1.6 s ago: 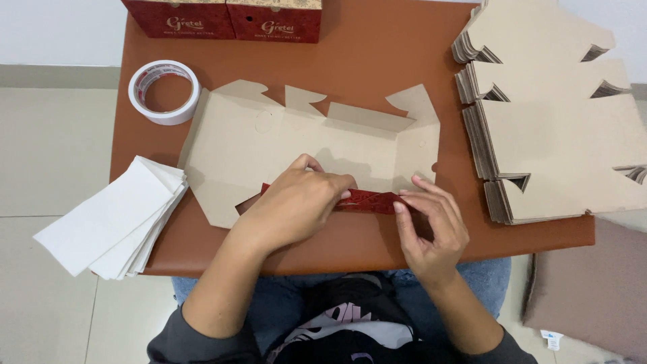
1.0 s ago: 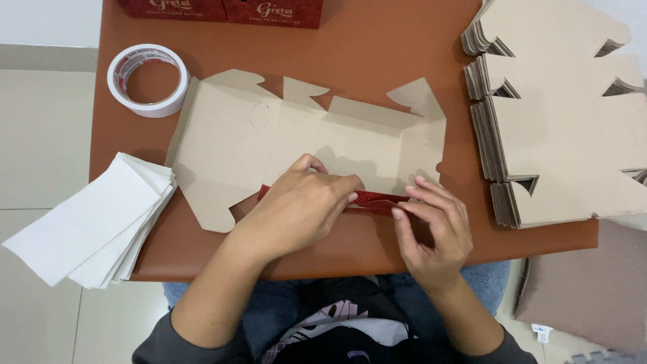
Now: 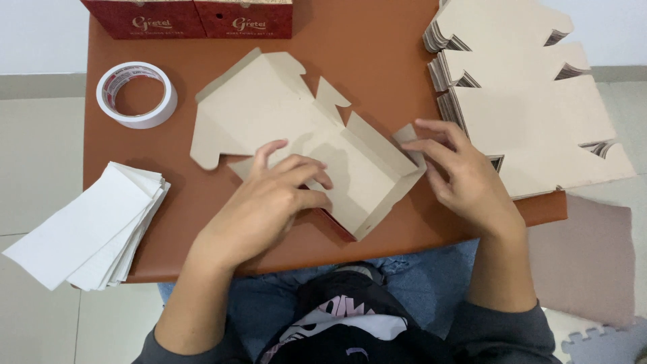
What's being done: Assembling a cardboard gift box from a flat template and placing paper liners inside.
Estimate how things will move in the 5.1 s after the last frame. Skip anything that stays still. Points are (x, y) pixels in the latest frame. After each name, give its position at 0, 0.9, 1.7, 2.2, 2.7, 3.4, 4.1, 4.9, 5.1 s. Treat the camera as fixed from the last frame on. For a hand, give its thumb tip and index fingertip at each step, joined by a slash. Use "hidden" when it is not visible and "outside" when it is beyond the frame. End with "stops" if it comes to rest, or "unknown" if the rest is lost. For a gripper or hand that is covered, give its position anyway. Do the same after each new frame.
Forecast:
red and tan cardboard gift box: (318, 152) (288, 140) (290, 142) (295, 143) (297, 144) (299, 146) (303, 148) (307, 141) (305, 142)
left hand: (306, 203)/(323, 212) (294, 223)/(298, 234) (287, 217)/(284, 216) (285, 212)/(279, 220) (289, 213)/(284, 220) (301, 214)/(291, 209) (311, 233)/(293, 211) (314, 206)/(308, 208) (317, 204)/(308, 209)
right hand: (430, 159)/(403, 149) (327, 181)/(303, 160) (320, 191)/(318, 186) (322, 198)/(315, 194) (322, 203)/(315, 188) (316, 193)/(311, 191) (331, 204)/(314, 201) (383, 145)/(377, 143) (364, 162)/(359, 166)

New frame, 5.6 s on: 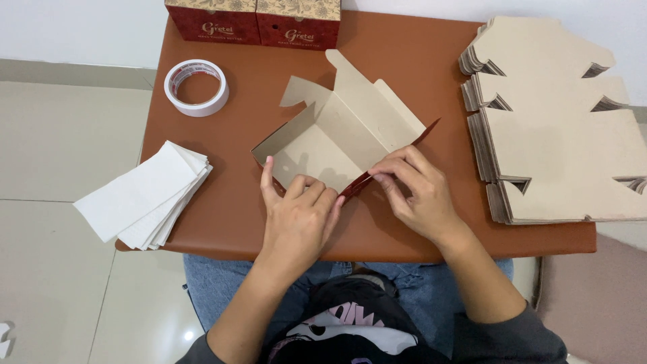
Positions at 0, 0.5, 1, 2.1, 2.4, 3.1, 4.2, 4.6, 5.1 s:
red and tan cardboard gift box: (337, 142) (337, 139) (334, 140) (350, 147) (357, 147) (362, 138) stops
left hand: (341, 198)/(333, 201) (344, 201)/(338, 193) (347, 200)/(345, 187) (367, 209)/(363, 217) (366, 221)/(367, 200) (345, 183)/(341, 183) (355, 174)/(351, 177) (365, 176)/(364, 180) (368, 184)/(369, 180)
right hand: (375, 171)/(370, 173) (373, 173)/(362, 182) (366, 178)/(355, 182) (365, 230)/(366, 194) (398, 206)/(385, 210) (379, 192)/(371, 177) (377, 194)/(368, 180) (377, 194)/(371, 179) (375, 194)/(381, 188)

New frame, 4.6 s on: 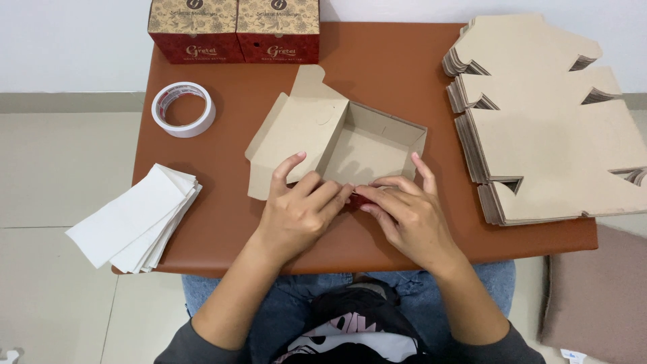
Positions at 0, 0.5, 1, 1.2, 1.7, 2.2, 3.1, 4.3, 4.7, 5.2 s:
red and tan cardboard gift box: (346, 150) (346, 148) (351, 154) (351, 148) (334, 165) (336, 166) (333, 165) (333, 165) (333, 165) (337, 159)
white paper liner: (126, 216) (126, 216) (126, 216) (126, 216) (126, 216) (126, 216) (78, 238) (330, 194) (327, 230) (327, 230)
left hand: (348, 187)/(348, 192) (353, 194)/(354, 191) (339, 186)/(342, 186) (316, 164)/(316, 170) (302, 235)/(307, 215) (197, 231)/(192, 213) (68, 250)/(55, 251) (293, 186)/(300, 187) (228, 105)/(226, 114) (212, 96)/(253, 94)
right hand: (363, 204)/(355, 190) (361, 204)/(367, 198) (355, 209)/(357, 201) (386, 225)/(383, 194) (355, 221)/(348, 216) (305, 224)/(307, 217) (156, 199)/(161, 187) (367, 174)/(371, 176) (400, 95)/(396, 100) (402, 60)/(375, 88)

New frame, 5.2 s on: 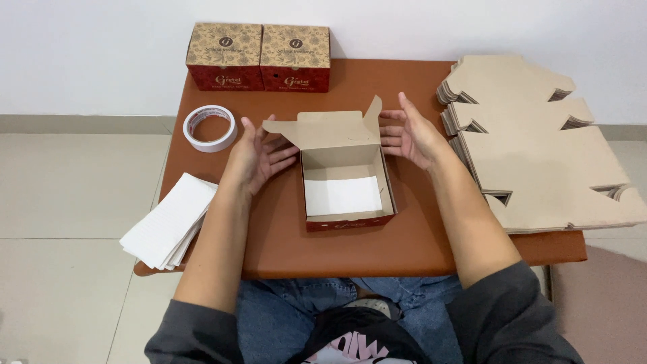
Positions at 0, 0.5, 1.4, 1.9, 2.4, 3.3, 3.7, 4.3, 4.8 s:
red and tan cardboard gift box: (345, 174) (348, 170) (350, 179) (352, 193) (351, 193) (348, 192) (345, 197) stops
left hand: (240, 116)/(272, 116) (294, 105)/(300, 92) (317, 189)/(293, 115) (315, 214)/(314, 166) (320, 201)/(318, 158) (295, 203)/(306, 155) (313, 230)/(317, 190) (314, 229)/(323, 216) (314, 232)/(319, 218)
right hand: (401, 89)/(378, 113) (410, 88)/(383, 104) (393, 187)/(400, 127) (391, 208)/(386, 160) (391, 202)/(393, 157) (388, 197)/(394, 162) (383, 222)/(378, 189) (372, 231)/(365, 213) (371, 231)/(362, 217)

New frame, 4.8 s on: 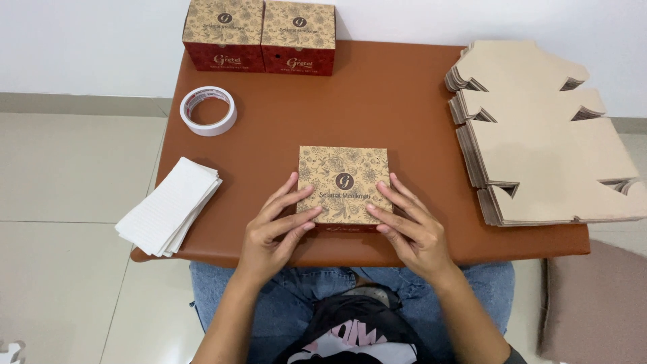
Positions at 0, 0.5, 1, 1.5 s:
red and tan cardboard gift box: (344, 188) (344, 191) (344, 181) (286, 85)
left hand: (316, 222)/(322, 208) (316, 223)/(320, 209) (317, 221)/(297, 173) (253, 129)/(227, 71)
right hand: (375, 222)/(366, 208) (375, 228)/(365, 210) (372, 223)/(364, 202) (326, 135)/(318, 96)

